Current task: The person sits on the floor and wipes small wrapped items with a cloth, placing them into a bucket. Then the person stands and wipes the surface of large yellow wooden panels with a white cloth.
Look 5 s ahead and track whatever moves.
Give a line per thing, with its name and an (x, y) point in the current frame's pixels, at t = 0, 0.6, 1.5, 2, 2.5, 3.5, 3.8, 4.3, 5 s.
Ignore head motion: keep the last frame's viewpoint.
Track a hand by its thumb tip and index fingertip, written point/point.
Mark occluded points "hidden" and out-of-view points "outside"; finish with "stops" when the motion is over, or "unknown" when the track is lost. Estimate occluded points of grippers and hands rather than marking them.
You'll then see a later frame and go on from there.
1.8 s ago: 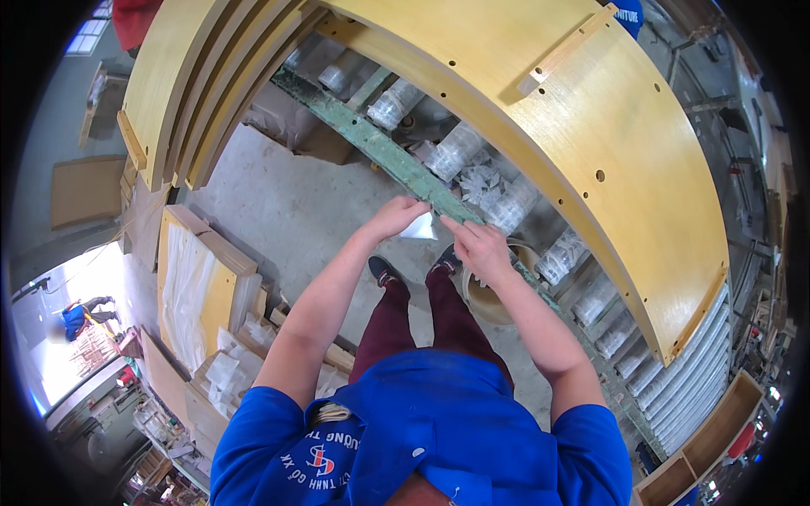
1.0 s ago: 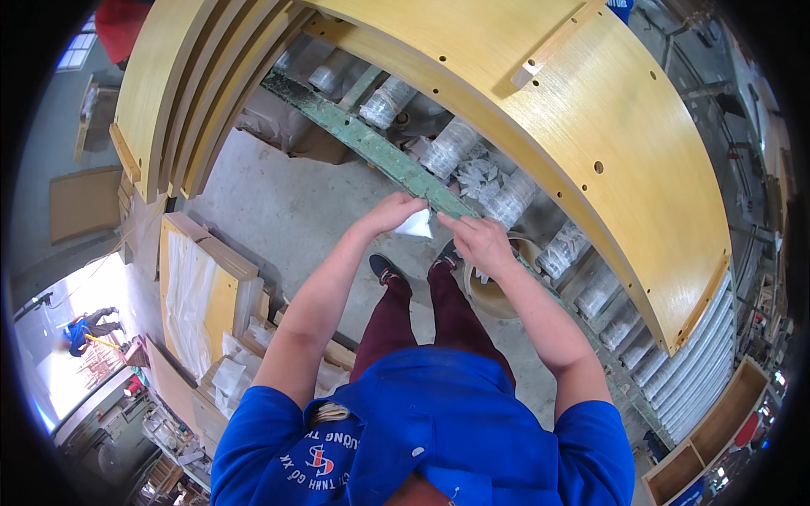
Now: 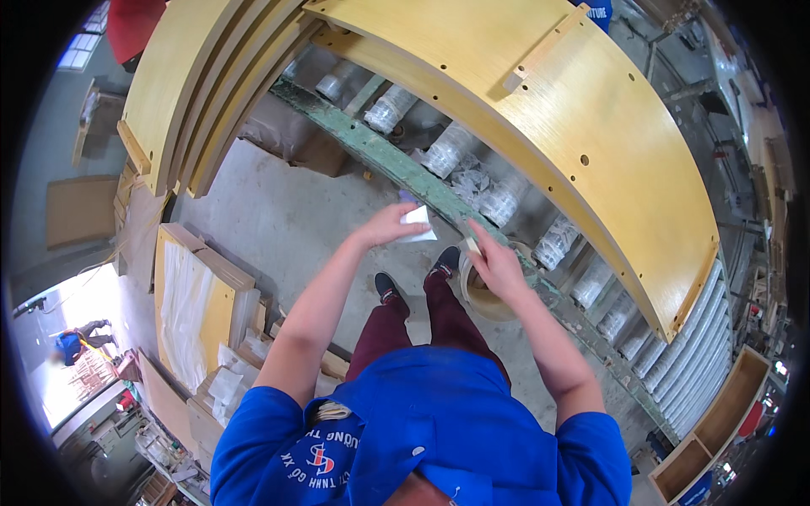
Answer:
white plastic piping bag: (419, 224) (330, 301) (576, 350) (692, 340) (712, 279) (701, 286) (690, 309) (669, 341) (723, 269)
left hand: (428, 231)/(426, 218) (339, 310)/(331, 292) (558, 354)/(580, 346) (663, 271)/(672, 257) (658, 275)/(670, 262) (657, 275)/(670, 263) unknown
right hand: (471, 252)/(467, 231) (449, 210)/(444, 206) (586, 357)/(583, 337) (693, 346)/(694, 333) (711, 280)/(717, 279) (699, 286)/(702, 285) (688, 311)/(690, 308) (669, 344)/(673, 340) (725, 265)/(729, 262)

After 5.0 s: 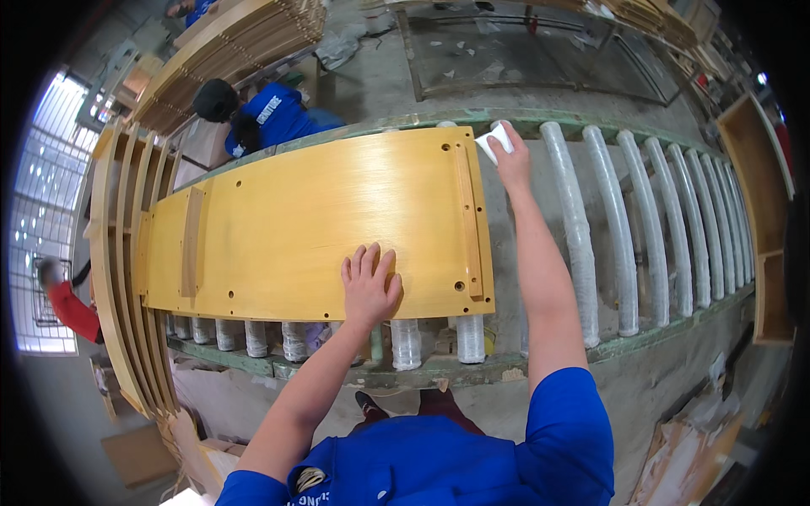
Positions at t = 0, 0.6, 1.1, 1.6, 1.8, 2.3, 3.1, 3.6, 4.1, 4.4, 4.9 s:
white plastic piping bag: (494, 140) (473, 128) (475, 144) (485, 201) (488, 201) (496, 233) (495, 299) (399, 346) (244, 316) (214, 269) (205, 201)
left hand: (392, 279)/(386, 256) (391, 282)/(384, 258) (390, 281)/(384, 257) (391, 277)/(384, 254) (392, 276)/(385, 253) (392, 275)/(385, 253) (378, 273)/(369, 253) (257, 380)/(258, 375) (181, 356)/(180, 350) (174, 292)/(169, 282) (181, 277)/(173, 264)
right hand: (484, 138)/(495, 123) (462, 130)/(473, 119) (466, 147)/(475, 135) (478, 204)/(487, 190) (479, 205)/(488, 191) (485, 238)/(495, 222) (493, 300)/(501, 283) (414, 333)/(384, 333) (252, 311)/(239, 316) (212, 263)/(214, 260) (198, 201)/(211, 188)

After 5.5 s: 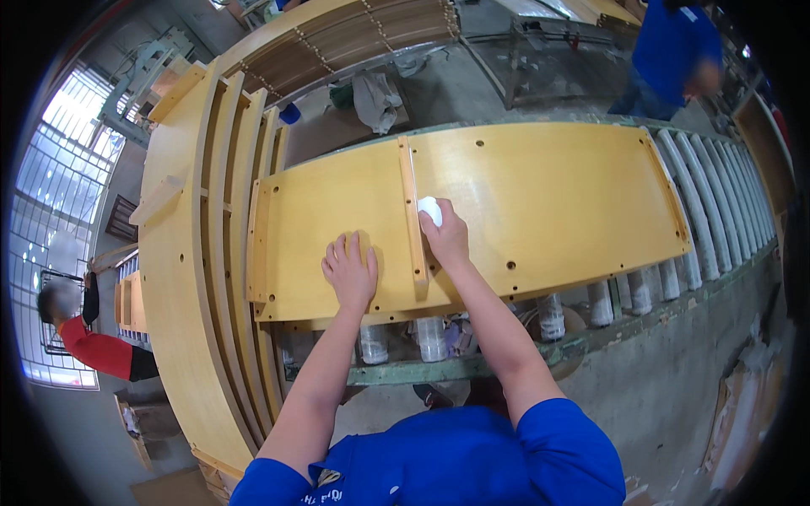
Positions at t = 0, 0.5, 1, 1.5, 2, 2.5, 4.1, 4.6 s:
white plastic piping bag: (429, 210) (444, 289) (449, 162) (427, 147) (434, 166) (446, 234) (321, 240) (273, 268)
yellow wooden panel with three battens: (500, 209) (500, 209) (500, 209) (500, 209) (500, 209) (500, 209) (435, 216) (373, 273)
left hand: (370, 253)/(354, 235) (368, 248)/(353, 232) (372, 252)/(356, 235) (371, 255)/(354, 237) (371, 253)/(355, 235) (371, 250)/(355, 233) (393, 268)/(378, 244) (403, 264)/(392, 238)
right hand: (422, 212)/(433, 202) (443, 288)/(446, 276) (441, 157)/(450, 151) (418, 146)/(431, 136) (423, 169)/(436, 157) (437, 237)/(447, 221) (315, 235)/(312, 228) (267, 277)/(271, 262)

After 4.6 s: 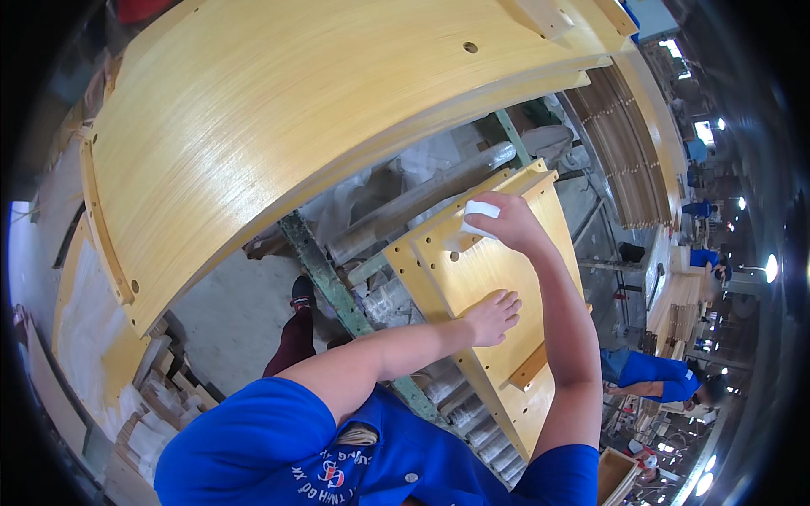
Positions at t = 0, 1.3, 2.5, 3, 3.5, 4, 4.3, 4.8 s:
white plastic piping bag: (480, 218) (555, 156) (518, 184) (499, 195) (462, 226) (449, 234) (450, 252) (455, 274)
left hand: (505, 335)/(518, 312) (506, 332)/(517, 315) (506, 333)/(517, 313) (506, 332)/(515, 312) (508, 330)/(518, 312) (494, 341)/(502, 333) (343, 333)/(348, 329) (328, 309)/(332, 304)
right hand: (472, 218)/(477, 202) (548, 155)/(558, 147) (507, 181)/(518, 173) (488, 194)/(500, 185) (450, 225)/(461, 211) (436, 240)/(451, 223) (438, 251)/(453, 238) (447, 272)/(460, 265)

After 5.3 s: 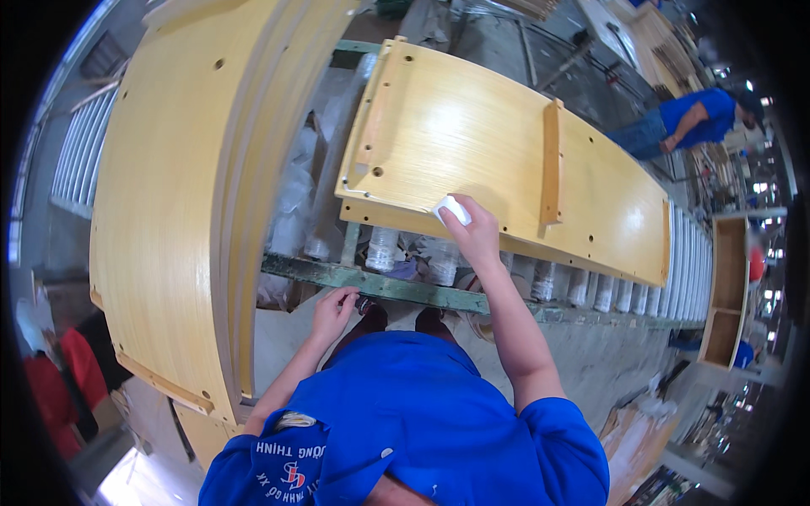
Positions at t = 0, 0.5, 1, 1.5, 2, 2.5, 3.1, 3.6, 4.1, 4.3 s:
white plastic piping bag: (452, 211) (522, 238) (548, 247) (595, 266) (609, 271) (633, 283) (640, 286) (658, 293) stops
left hand: (354, 295)/(357, 290) (397, 277)/(401, 271) (461, 234)/(465, 228) (512, 254)/(514, 251) (568, 265)/(572, 255) (564, 266)/(580, 237) (573, 264)/(593, 238) (570, 259)/(590, 238) stops
right hand: (444, 211)/(454, 199) (519, 235)/(525, 229) (546, 243)/(551, 237) (597, 263)/(599, 260) (611, 267)/(612, 265) (636, 279)/(637, 280) (644, 282)/(644, 282) (662, 289)/(661, 291) stops

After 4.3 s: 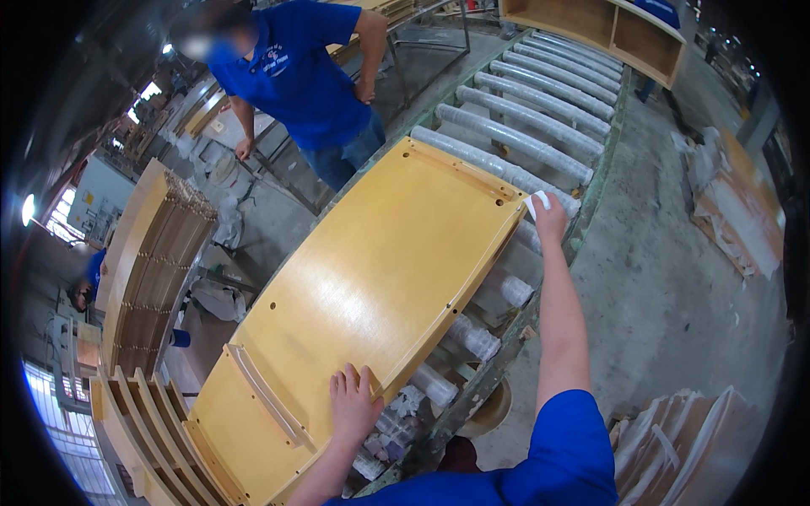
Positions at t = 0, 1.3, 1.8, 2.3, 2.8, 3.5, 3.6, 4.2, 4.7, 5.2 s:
white plastic piping bag: (537, 202) (684, 426) (737, 424) (762, 365) (767, 335) (780, 217) (779, 216) (770, 180) (743, 153) (738, 156)
left hand: (380, 399)/(364, 369) (498, 480)/(495, 474) (578, 433)/(564, 427) (646, 323)/(635, 321) (720, 255)/(714, 253) (714, 210)/(708, 210) (720, 194)/(714, 195) (734, 199)/(731, 203) stops
right hand: (535, 194)/(545, 191) (695, 425)/(687, 420) (742, 422)/(745, 409) (765, 365)/(768, 351) (770, 336)/(771, 327) (782, 218)/(780, 209) (781, 216)/(779, 208) (771, 179)/(768, 173) (744, 150)/(740, 150) (737, 155)/(735, 153)

